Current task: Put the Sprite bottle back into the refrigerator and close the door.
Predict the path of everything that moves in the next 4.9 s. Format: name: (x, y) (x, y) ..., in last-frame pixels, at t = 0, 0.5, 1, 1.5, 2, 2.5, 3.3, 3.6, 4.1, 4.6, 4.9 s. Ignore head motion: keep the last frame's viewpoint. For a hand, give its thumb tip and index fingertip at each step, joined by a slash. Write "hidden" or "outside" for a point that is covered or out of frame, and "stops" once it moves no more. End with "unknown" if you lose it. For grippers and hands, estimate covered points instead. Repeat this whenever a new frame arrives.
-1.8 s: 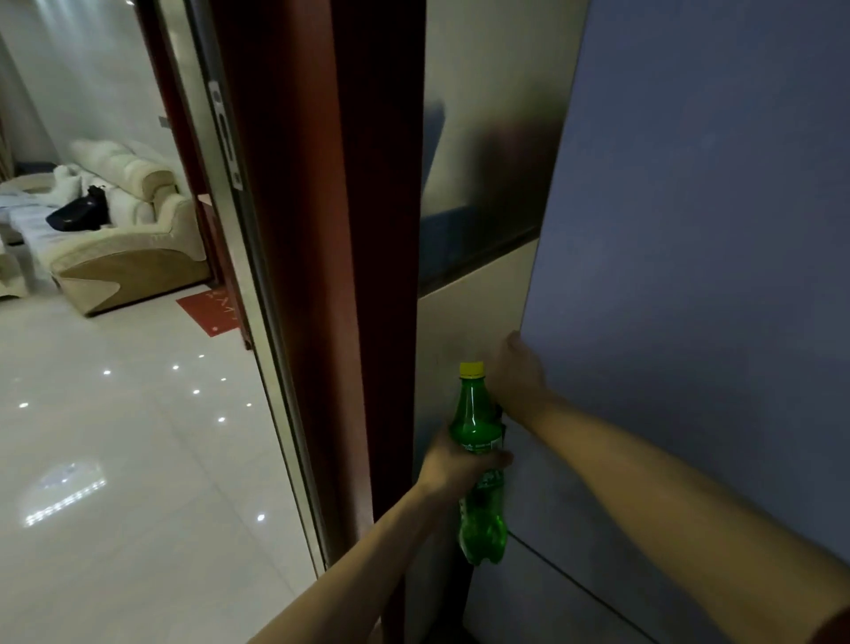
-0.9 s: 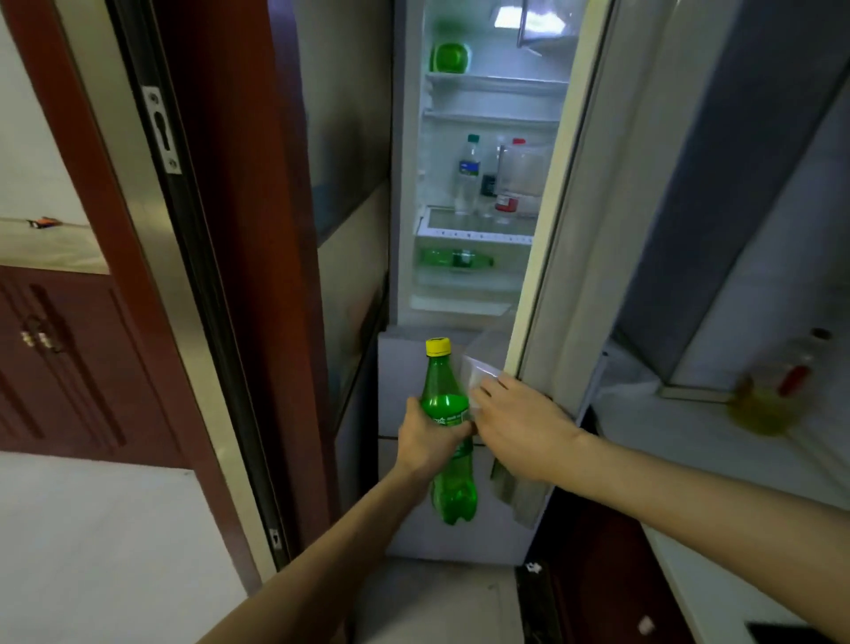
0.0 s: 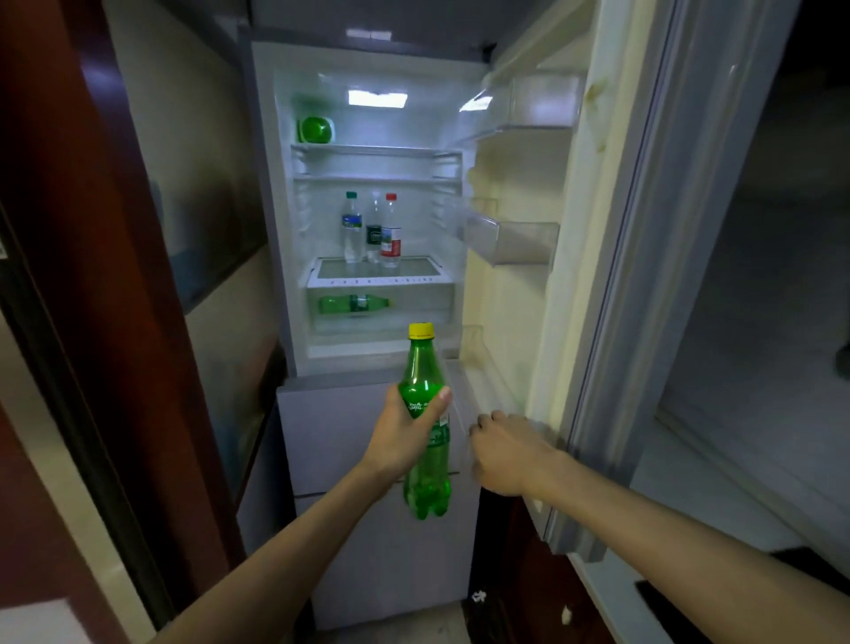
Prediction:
green Sprite bottle with yellow cap: (425, 422) (434, 172) outside (519, 37) (502, 80) (433, 85) hidden hidden hidden hidden hidden
pale lavender refrigerator door: (598, 259) (608, 217) (598, 180) (612, 155) (597, 154) (494, 172) (417, 228) (383, 211) (371, 206) (381, 228) (393, 232)
left hand: (448, 387)/(425, 383) (470, 166)/(447, 120) outside (531, 63)/outside (489, 68)/(508, 63) (363, 98)/(385, 93) (311, 398)/(309, 381) (280, 351)/(273, 336) (279, 320)/(268, 307) (286, 331)/(275, 314) (324, 348)/(325, 338)
right hand: (476, 457)/(480, 438) (510, 159)/(498, 126) (535, 103)/(527, 65) (521, 111)/(523, 74) (494, 110)/(498, 60) (384, 135)/(374, 123) (312, 304)/(282, 277) (274, 289)/(246, 278) (295, 292)/(278, 277) (306, 299)/(287, 282) (374, 341)/(370, 338)

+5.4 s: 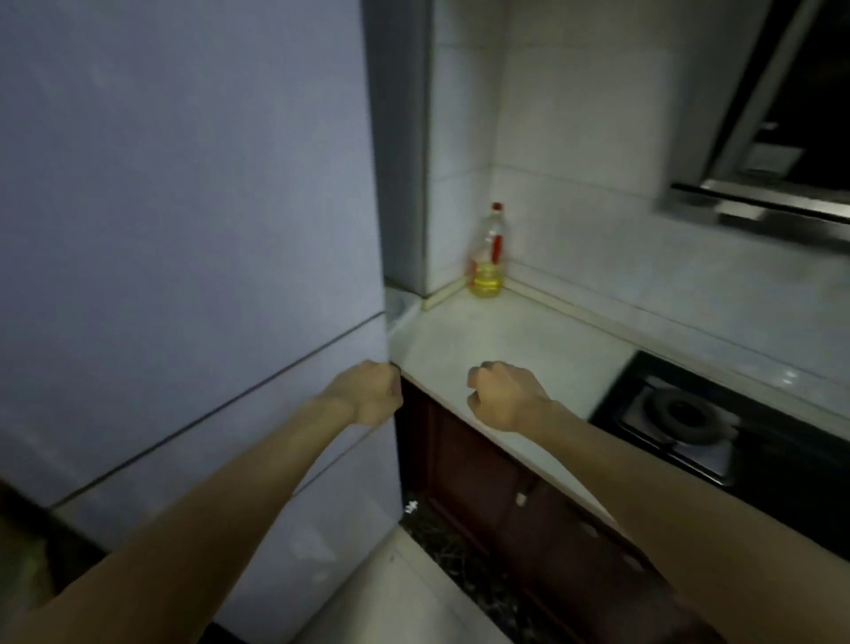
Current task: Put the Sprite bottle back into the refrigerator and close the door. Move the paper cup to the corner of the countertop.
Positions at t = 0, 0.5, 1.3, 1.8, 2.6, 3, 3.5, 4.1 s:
left hand: (393, 392)/(389, 399) (728, 479)/(714, 478) outside outside outside outside outside outside
right hand: (473, 388)/(475, 380) outside/(846, 515) outside outside outside outside outside outside

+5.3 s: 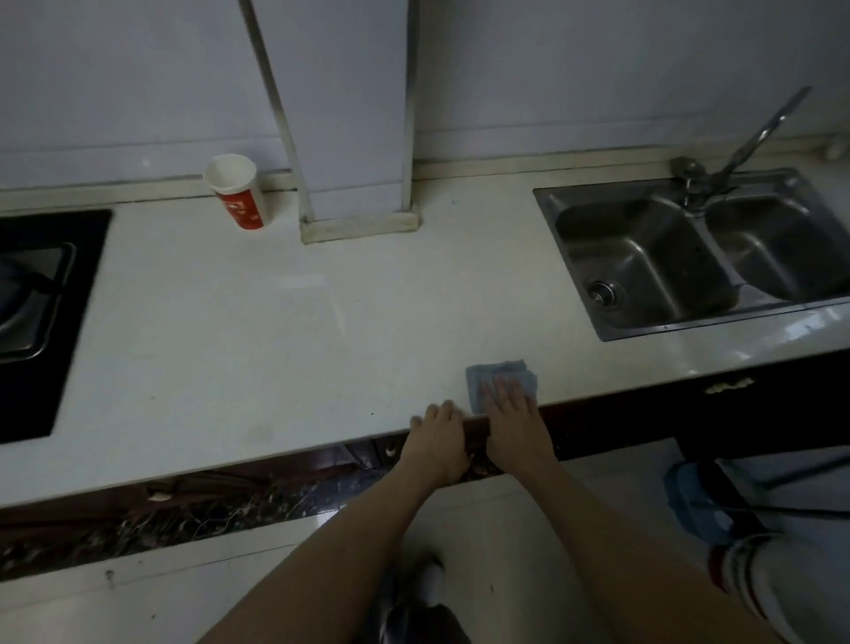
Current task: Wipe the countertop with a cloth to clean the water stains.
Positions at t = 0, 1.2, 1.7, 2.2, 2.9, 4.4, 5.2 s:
small blue cloth: (501, 385) (540, 263) (509, 186) (434, 187) (511, 194) (442, 228) (428, 258)
left hand: (460, 448)/(454, 410) (496, 282)/(480, 265) (497, 273)/(474, 263) (500, 280)/(480, 261) (500, 285)/(479, 268) (486, 338)/(474, 341) (490, 385)/(472, 359)
right hand: (490, 435)/(488, 382) (530, 284)/(534, 248) (490, 201)/(500, 179) (416, 209)/(418, 178) (495, 215)/(502, 189) (444, 258)/(432, 223) (425, 295)/(415, 253)

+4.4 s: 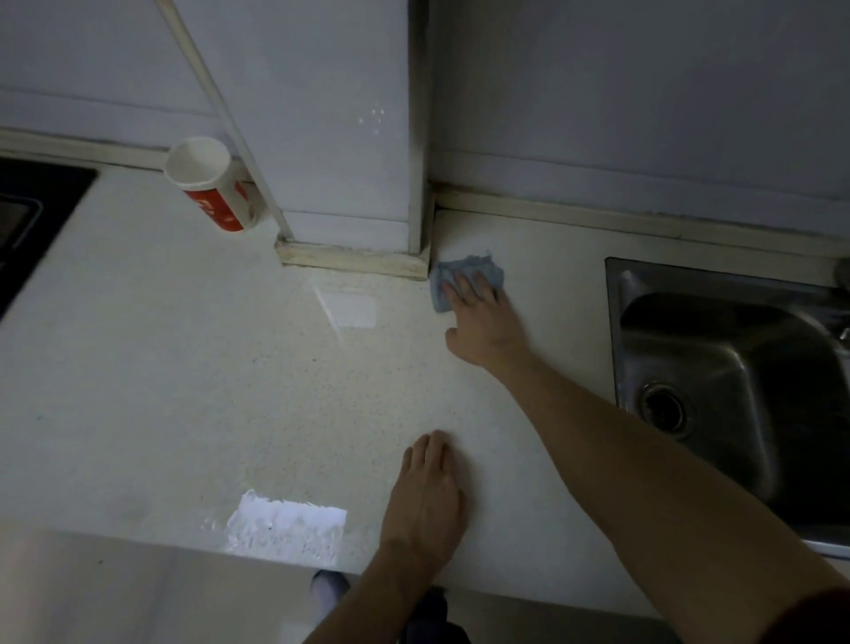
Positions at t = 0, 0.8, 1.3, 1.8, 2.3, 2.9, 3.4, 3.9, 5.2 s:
small blue cloth: (466, 283) (431, 324) (587, 381) (392, 395) (568, 471) (531, 496) (401, 548) (599, 560) (391, 306)
left hand: (453, 480)/(445, 465) (436, 552)/(430, 495) (429, 556)/(429, 496) (402, 594)/(404, 538) (392, 608)/(401, 547) (370, 624)/(391, 558) (325, 627)/(342, 584) (308, 617)/(330, 562) (217, 488)/(239, 437)
right hand: (451, 329)/(450, 278) (406, 376)/(411, 317) (561, 428)/(571, 374) (387, 456)/(377, 390) (518, 510)/(550, 450) (525, 561)/(514, 486) (380, 617)/(381, 535) (564, 612)/(593, 552) (370, 338)/(384, 292)

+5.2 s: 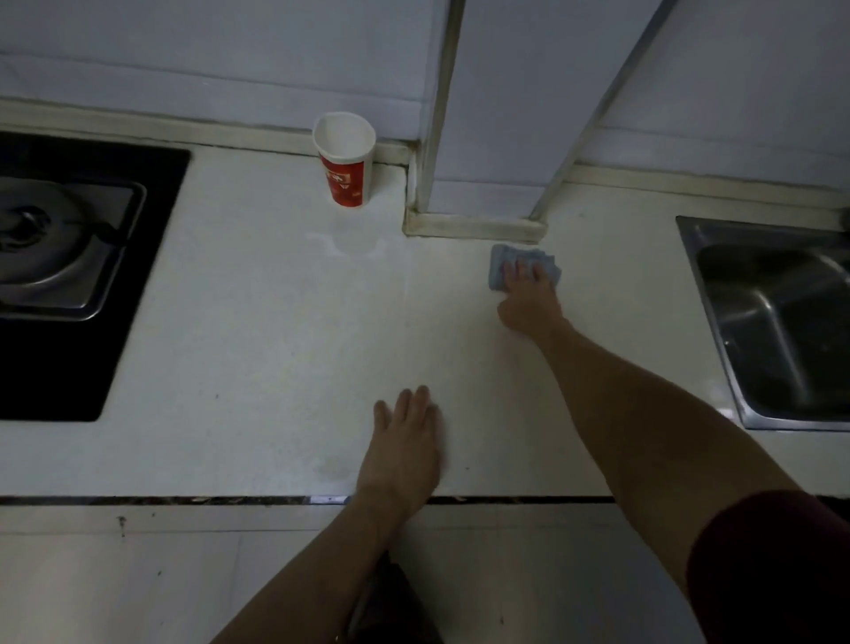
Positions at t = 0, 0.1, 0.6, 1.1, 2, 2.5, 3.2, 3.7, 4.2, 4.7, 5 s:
small blue cloth: (523, 268) (524, 257) (415, 251) (509, 286) (423, 351) (503, 463) (373, 386) (368, 235) (370, 221) (300, 388) (255, 476)
left hand: (430, 439)/(429, 394) (414, 422)/(412, 378) (403, 426)/(411, 385) (403, 430)/(410, 384) (372, 498)/(383, 461) (334, 541)/(348, 495) (312, 467)/(320, 433) (313, 405)/(318, 381) (308, 413)/(316, 374) (225, 528)/(235, 483) (171, 555)/(184, 496)
right hand: (505, 300)/(510, 257) (504, 289)/(511, 248) (396, 286)/(399, 237) (481, 318)/(499, 275) (418, 399)/(410, 345) (465, 503)/(492, 452) (351, 444)/(357, 383) (363, 272)/(353, 226) (359, 260)/(356, 213) (292, 446)/(284, 380) (227, 541)/(240, 466)

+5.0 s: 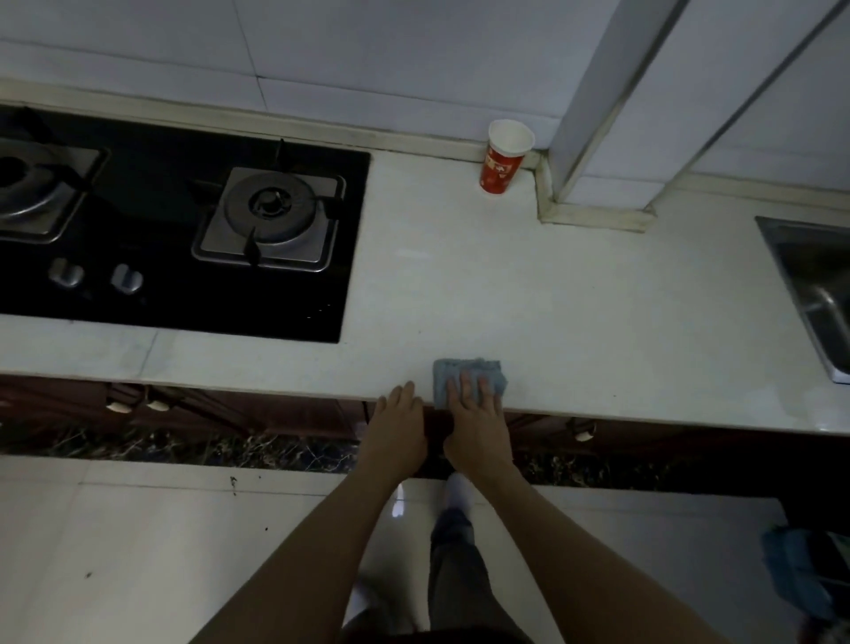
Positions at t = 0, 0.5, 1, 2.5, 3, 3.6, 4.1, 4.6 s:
small blue cloth: (469, 382) (460, 311) (454, 192) (392, 212) (396, 254) (381, 325) (424, 375) (450, 379)
left hand: (425, 427)/(420, 393) (415, 366)/(420, 339) (409, 280)/(405, 262) (361, 371)/(357, 365) (352, 389)/(355, 369) (331, 429)/(341, 397) (318, 412)/(330, 407) (357, 398)/(360, 394)
right hand: (451, 428)/(455, 375) (442, 350)/(447, 308) (442, 217)/(443, 186) (383, 245)/(382, 213) (381, 286)/(389, 249) (350, 365)/(369, 322) (385, 415)/(414, 379) (435, 433)/(436, 377)

